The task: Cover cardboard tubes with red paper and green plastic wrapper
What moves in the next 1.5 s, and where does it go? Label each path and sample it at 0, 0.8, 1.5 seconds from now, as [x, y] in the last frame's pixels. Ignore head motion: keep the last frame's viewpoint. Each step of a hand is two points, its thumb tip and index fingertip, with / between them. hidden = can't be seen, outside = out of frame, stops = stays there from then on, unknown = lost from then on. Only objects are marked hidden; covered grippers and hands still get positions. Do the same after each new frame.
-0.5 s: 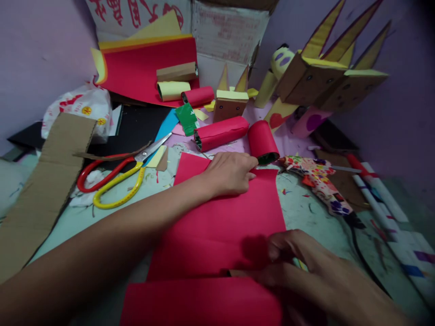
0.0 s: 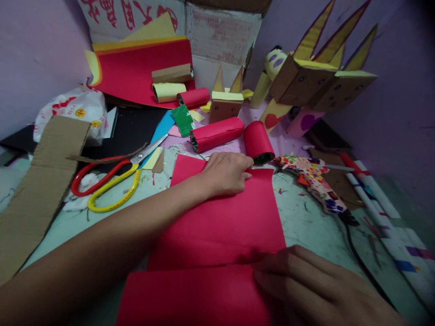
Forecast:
right hand: [281, 291]/[258, 286] [276, 303]/[260, 279] [274, 294]/[253, 256]

